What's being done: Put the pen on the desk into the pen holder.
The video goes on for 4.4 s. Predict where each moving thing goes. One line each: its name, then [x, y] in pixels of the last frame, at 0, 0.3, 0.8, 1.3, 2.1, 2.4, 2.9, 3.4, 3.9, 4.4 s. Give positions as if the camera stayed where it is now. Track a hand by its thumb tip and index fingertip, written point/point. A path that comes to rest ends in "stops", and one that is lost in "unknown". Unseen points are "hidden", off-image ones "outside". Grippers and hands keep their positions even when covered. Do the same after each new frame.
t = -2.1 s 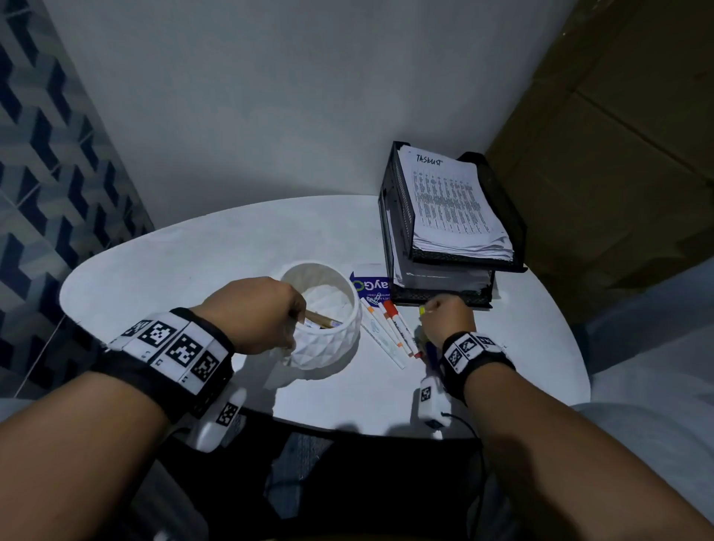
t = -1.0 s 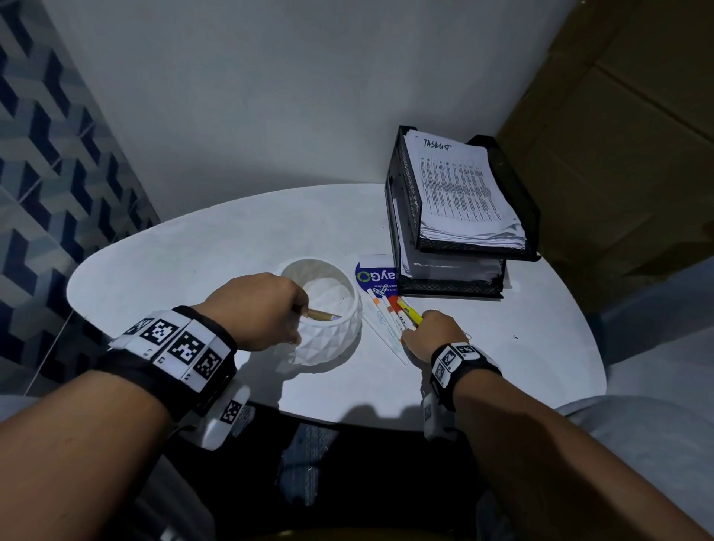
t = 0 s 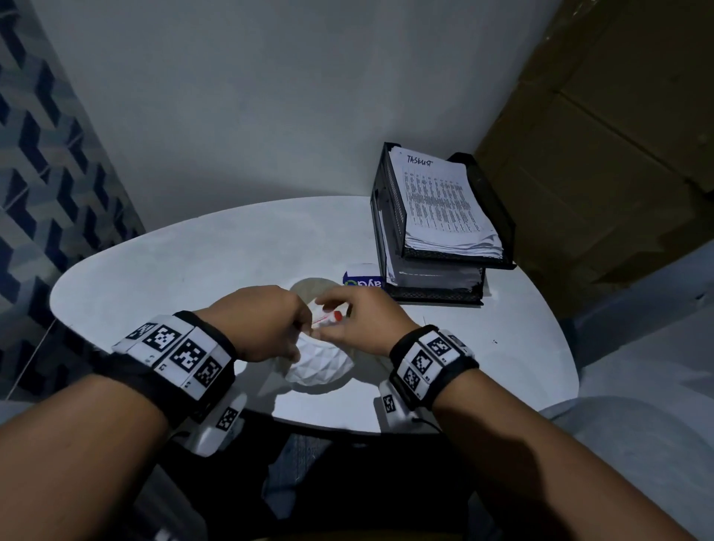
white faceted pen holder: [318, 337] [321, 322] [319, 322] [318, 325] [323, 335] [316, 342] [320, 323] [317, 322] stops
thin white pens with yellow and green bands: hidden [405, 330] [405, 330] [394, 326] [323, 305] [321, 306] stops
thin white pens with orange bands: [376, 325] [376, 325] [376, 325] [376, 325] [376, 325] [376, 325] [376, 325] [376, 325] [371, 310] [369, 278]
left hand: [298, 356]/[302, 335] [296, 345]/[298, 325] [295, 346]/[292, 328] [297, 348]/[299, 329] [302, 356]/[305, 338] [298, 351]/[299, 341] [298, 344]/[303, 324] [297, 345]/[299, 324] stops
right hand: [312, 329]/[317, 304] [422, 291]/[414, 293] [437, 347]/[434, 339] [402, 337]/[401, 341] [358, 316]/[352, 314] [316, 321]/[306, 298] [402, 330]/[394, 328] [394, 342]/[390, 328] [387, 327]/[385, 327] [386, 294]/[381, 294]

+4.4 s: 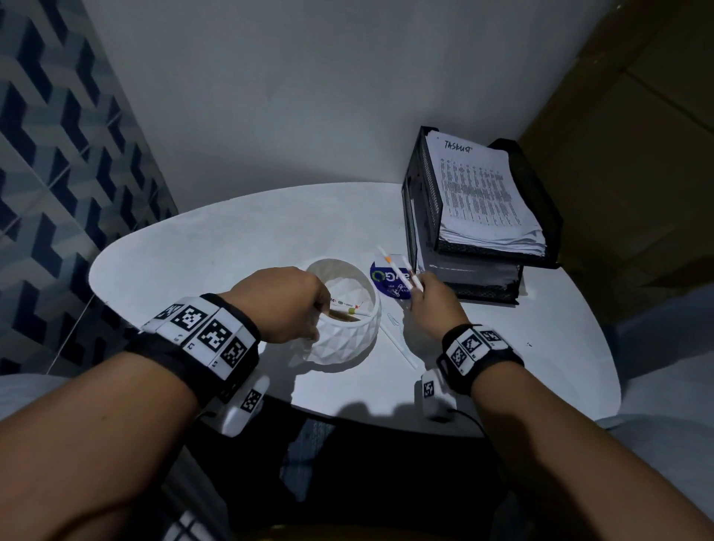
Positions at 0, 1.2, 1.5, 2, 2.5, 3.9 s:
thin white pens with orange bands: [400, 271] [358, 299] [358, 299] hidden hidden hidden
plain thin white pen: [398, 347] [384, 329] [389, 313] [358, 305] hidden hidden
silver paper clip: [475, 336] [475, 336] [475, 336] [473, 335] [472, 333] [359, 276]
right hand: [416, 288]/[411, 288] [406, 348]/[401, 344] [407, 321]/[407, 319] [362, 296]/[366, 283] [482, 344]/[482, 330] [361, 275]/[359, 266]

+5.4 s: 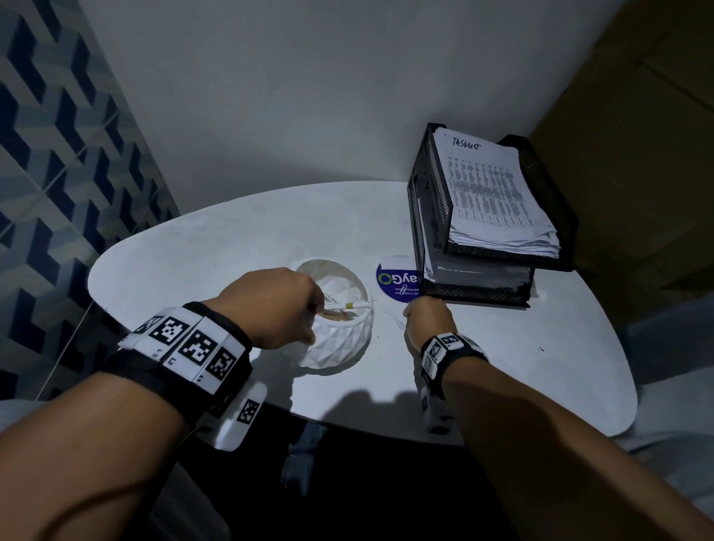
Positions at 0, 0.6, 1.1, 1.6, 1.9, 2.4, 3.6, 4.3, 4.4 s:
white faceted pen holder: [335, 315] [345, 330] [338, 309] [334, 307] [341, 318] [344, 322] [356, 326] [358, 336] [359, 336]
left hand: [316, 336]/[317, 314] [328, 350]/[328, 330] [318, 332]/[317, 312] [314, 328]/[316, 306] [319, 342]/[319, 320] [322, 345]/[323, 322] [332, 347]/[333, 329] [334, 357]/[334, 340] [336, 357]/[336, 340]
right hand: [417, 323]/[410, 324] [364, 295]/[363, 304] [422, 303]/[411, 292] [418, 327]/[413, 330] [430, 345]/[418, 344] [427, 345]/[425, 347] [429, 291]/[421, 283] [435, 374]/[431, 380] [439, 378]/[434, 382]

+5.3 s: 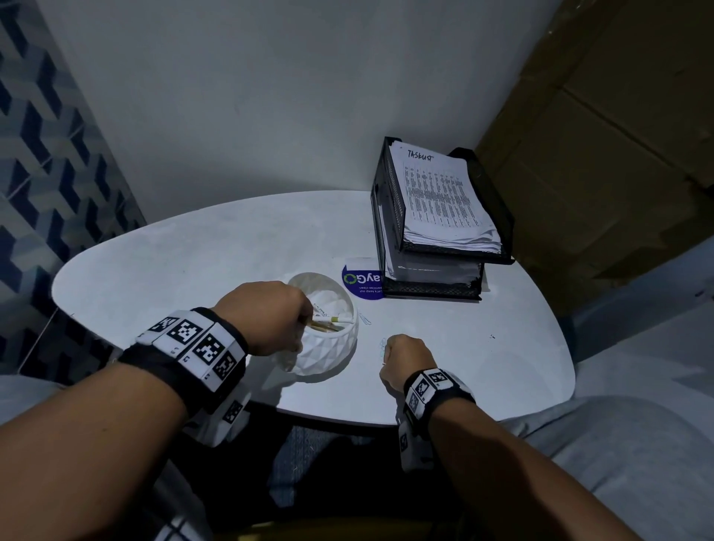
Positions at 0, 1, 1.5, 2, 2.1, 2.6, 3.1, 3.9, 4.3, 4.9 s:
white faceted pen holder: [320, 325] [322, 319] [320, 318] [319, 322] [319, 322] [320, 320] [321, 318] [315, 310] [308, 303] [301, 305]
pale green paper clip: [385, 347] [356, 275] hidden hidden hidden hidden hidden hidden hidden hidden
left hand: [299, 344]/[297, 330] [302, 336]/[307, 321] [301, 338]/[304, 320] [300, 342]/[303, 323] [299, 342]/[301, 324] [301, 339]/[305, 320] [299, 339]/[303, 321] [293, 330]/[293, 315] [289, 324]/[292, 304] [282, 329]/[284, 309]
right hand: [395, 370]/[388, 367] [361, 275]/[357, 272] [376, 351]/[377, 346] [399, 358]/[387, 355] [399, 359]/[390, 356] [378, 312]/[376, 303] [377, 298]/[376, 295] [384, 368]/[373, 361] [380, 370]/[374, 370] [365, 322]/[369, 317]

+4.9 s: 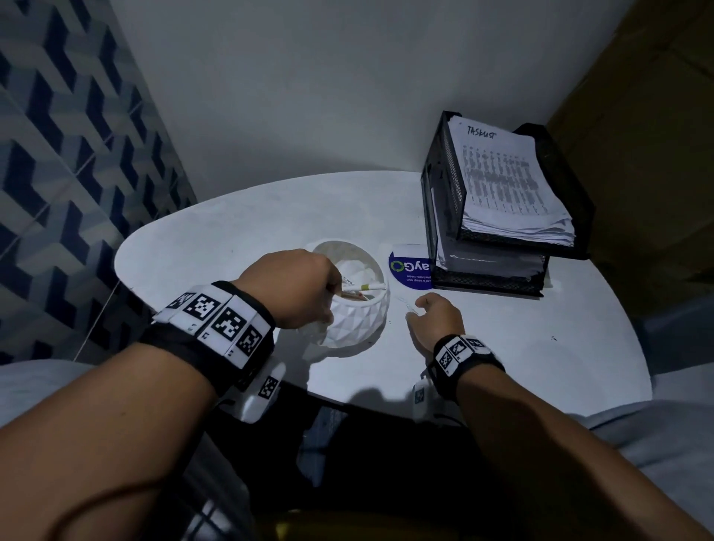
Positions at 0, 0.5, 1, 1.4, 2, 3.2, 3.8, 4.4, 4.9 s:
white faceted pen holder: [350, 294] [350, 294] [350, 297] [331, 284] [324, 280] [344, 294] [335, 274] [302, 259] [358, 302]
pale blue paper clip: [409, 308] [423, 302] [349, 251] hidden hidden hidden hidden hidden hidden
left hand: [331, 318]/[332, 297] [332, 315]/[334, 294] [334, 312]/[336, 293] [309, 307]/[309, 290] [306, 301]/[310, 279] [327, 313]/[332, 291] [311, 299]/[314, 279] [289, 279]/[290, 257] [331, 317]/[338, 305]
right hand: [413, 313]/[416, 308] [426, 306]/[423, 308] [365, 255]/[347, 253] [410, 289]/[403, 293] [408, 325]/[396, 319] [396, 282]/[399, 281] [383, 235]/[375, 224] [389, 317]/[374, 312] [416, 286]/[409, 278]

